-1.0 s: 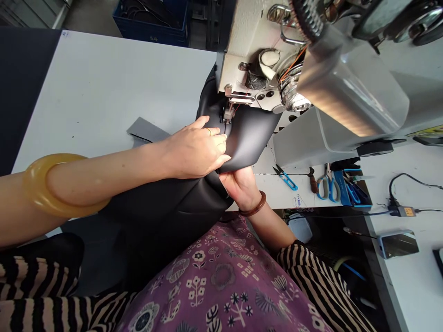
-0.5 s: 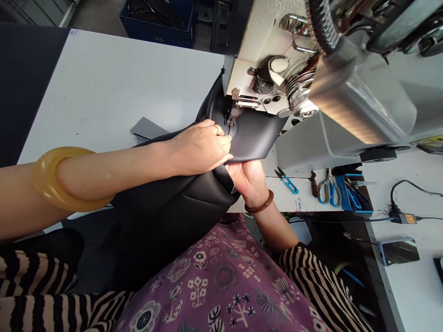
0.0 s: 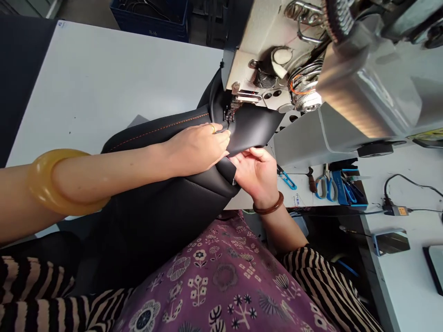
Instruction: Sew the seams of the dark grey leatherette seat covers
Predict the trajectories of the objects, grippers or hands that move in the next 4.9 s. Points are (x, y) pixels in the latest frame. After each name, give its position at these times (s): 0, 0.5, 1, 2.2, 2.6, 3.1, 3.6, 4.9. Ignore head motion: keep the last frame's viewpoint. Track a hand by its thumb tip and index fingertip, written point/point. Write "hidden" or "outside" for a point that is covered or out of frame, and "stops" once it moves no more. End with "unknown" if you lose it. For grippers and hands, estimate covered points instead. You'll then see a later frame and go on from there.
dark grey leatherette seat cover: (176, 189) (177, 189) (173, 183) (168, 179) (170, 177) (168, 173) stops
left hand: (224, 149)/(224, 144) (224, 149)/(225, 145) (223, 145)/(219, 143) (228, 159)/(214, 147) (227, 160)/(215, 144) (226, 153)/(217, 134) (224, 151)/(217, 133) (221, 151)/(220, 132)
right hand: (244, 151)/(244, 151) (237, 146)/(226, 149) (250, 135)/(235, 135) (232, 135)/(225, 132) (236, 137)/(232, 134) (238, 128)/(231, 126) (237, 125)/(231, 124) (240, 125)/(234, 129)

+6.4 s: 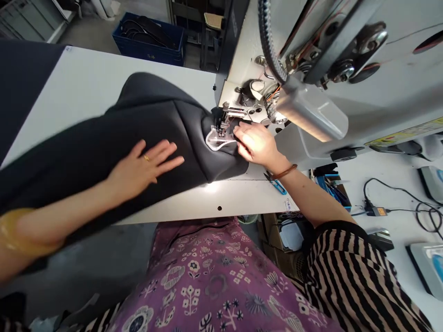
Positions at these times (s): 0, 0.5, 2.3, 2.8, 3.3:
dark grey leatherette seat cover: (149, 143) (207, 142) (217, 154) (222, 153) (221, 154)
left hand: (156, 168)/(181, 161) (198, 129)/(202, 129) (203, 151)/(220, 141) (202, 149)/(220, 140) (199, 145)/(217, 137)
right hand: (237, 143)/(230, 134) (201, 166)/(212, 156) (221, 147)/(227, 150) (229, 138)/(230, 129) (228, 135)/(232, 124)

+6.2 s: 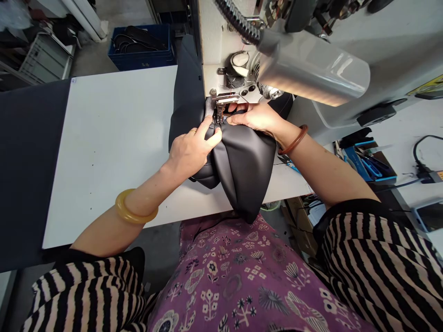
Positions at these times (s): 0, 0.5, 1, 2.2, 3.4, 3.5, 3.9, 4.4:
dark grey leatherette seat cover: (223, 143) (222, 141) (230, 148) (211, 133) (217, 138) (214, 140) (213, 148) (218, 147)
blue thread snips: (291, 165) (291, 165) (292, 166) (247, 132) (290, 161) stops
left hand: (198, 146)/(217, 132) (203, 144)/(217, 133) (248, 130)/(243, 124) (236, 146)/(246, 141) (225, 177)/(227, 179) (217, 183)/(218, 191) (188, 179)/(191, 187) (202, 151)/(218, 134)
right hand: (227, 123)/(232, 111) (231, 130)/(230, 124) (279, 161)/(270, 155) (257, 126)/(263, 128) (246, 113)/(245, 114) (254, 121)/(240, 119) unknown

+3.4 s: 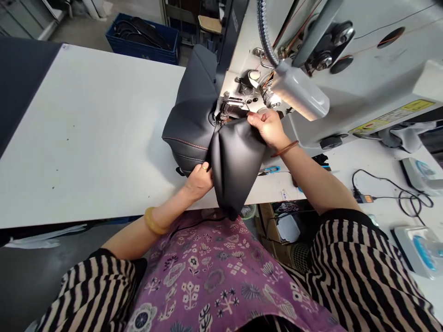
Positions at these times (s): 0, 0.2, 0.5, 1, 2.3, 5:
left hand: (215, 174)/(216, 176) (208, 177)/(207, 185) (186, 165)/(185, 175) (201, 144)/(218, 132) (205, 138)/(215, 131) (218, 174)/(216, 165)
right hand: (244, 121)/(242, 121) (251, 128)/(239, 124) unknown

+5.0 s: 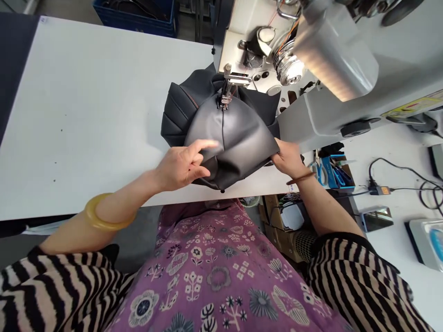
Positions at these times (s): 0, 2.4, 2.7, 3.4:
dark grey leatherette seat cover: (221, 129) (224, 127) (223, 127) (231, 132)
left hand: (215, 172)/(215, 159) (196, 128)/(214, 138) (200, 120)/(211, 124) (195, 152)/(213, 152)

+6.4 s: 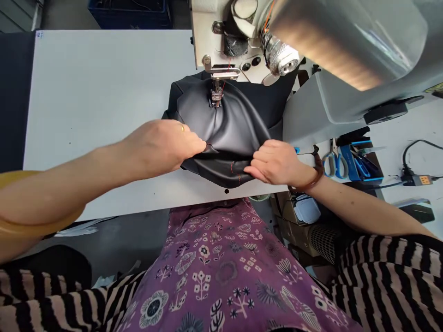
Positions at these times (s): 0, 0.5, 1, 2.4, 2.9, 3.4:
dark grey leatherette seat cover: (227, 127) (223, 127) (221, 128) (214, 126) (214, 124) (220, 127)
right hand: (241, 165)/(257, 165) (219, 158)/(223, 133) (238, 133)/(241, 138) (210, 132)/(221, 129) (216, 144)/(227, 139) (282, 143)/(285, 138)

